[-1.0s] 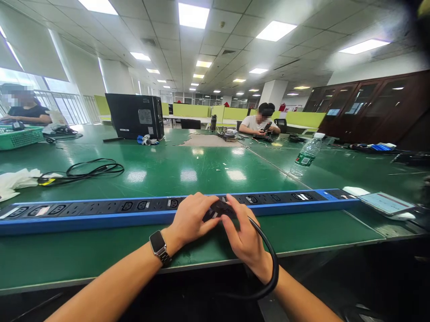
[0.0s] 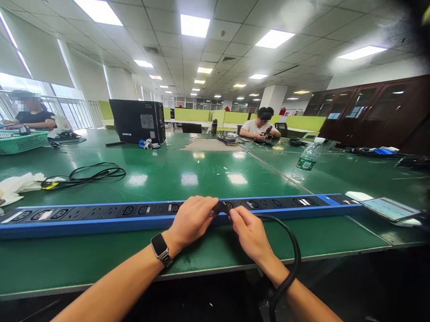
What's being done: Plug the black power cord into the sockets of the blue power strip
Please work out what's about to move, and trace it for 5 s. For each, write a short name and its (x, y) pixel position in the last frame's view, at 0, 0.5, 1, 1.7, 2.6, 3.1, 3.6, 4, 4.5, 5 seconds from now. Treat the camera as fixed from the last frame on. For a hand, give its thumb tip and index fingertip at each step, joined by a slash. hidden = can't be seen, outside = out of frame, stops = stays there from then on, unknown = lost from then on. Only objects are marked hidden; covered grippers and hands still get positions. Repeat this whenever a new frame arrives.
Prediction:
black power cord with plug: (232, 209) (232, 213) (258, 203) (253, 202) (256, 208) (260, 208) (260, 208) (261, 210) stops
left hand: (214, 211)/(221, 202) (213, 213)/(223, 205) (218, 216)/(219, 203) (215, 214)/(216, 211) (238, 216)/(245, 197) (242, 204)/(249, 198) (246, 206)/(251, 201) (244, 207)/(248, 196) (243, 206)/(247, 198) (244, 206)/(250, 197)
right hand: (231, 210)/(229, 222) (230, 212)/(225, 220) (261, 202)/(265, 209) (253, 202)/(260, 209) (249, 207)/(255, 217) (241, 213)/(240, 205) (224, 239)/(231, 254) (220, 240)/(225, 252) stops

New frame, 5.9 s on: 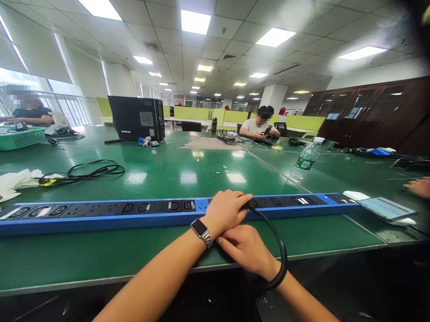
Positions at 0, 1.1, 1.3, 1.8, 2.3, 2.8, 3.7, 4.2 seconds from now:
black power cord with plug: (261, 214) (207, 194) (176, 176) (191, 208) (207, 222) (193, 210) (139, 203) (145, 220)
left hand: (247, 210)/(252, 197) (211, 177)/(212, 166) (194, 176)/(196, 171) (200, 199)/(205, 191) (200, 206)/(212, 199) (200, 197)/(207, 188) (158, 201)/(159, 192) (160, 209)/(164, 198)

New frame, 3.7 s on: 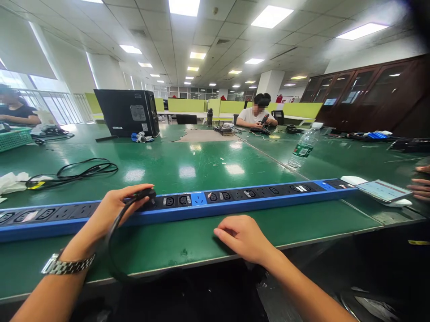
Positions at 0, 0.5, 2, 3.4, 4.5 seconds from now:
black power cord with plug: (131, 201) (139, 218) (199, 213) (255, 194) (247, 194)
left hand: (150, 198)/(153, 189) (154, 206)/(158, 194) (198, 198)/(205, 189) (243, 192)/(245, 183) (238, 185)/(241, 175)

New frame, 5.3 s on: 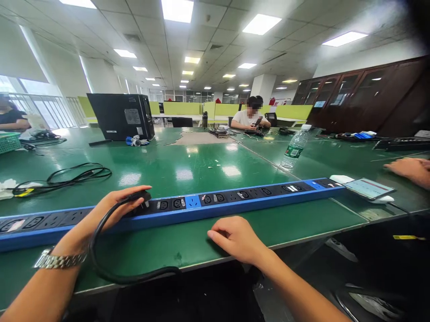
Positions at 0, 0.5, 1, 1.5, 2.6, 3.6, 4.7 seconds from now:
black power cord with plug: (180, 206) (129, 215) (136, 221) (135, 220) (193, 206) (186, 213) (182, 212)
right hand: (210, 232)/(215, 241) (210, 232)/(215, 242) (211, 232)/(214, 242) (219, 217)/(218, 210) (215, 222)/(214, 201) stops

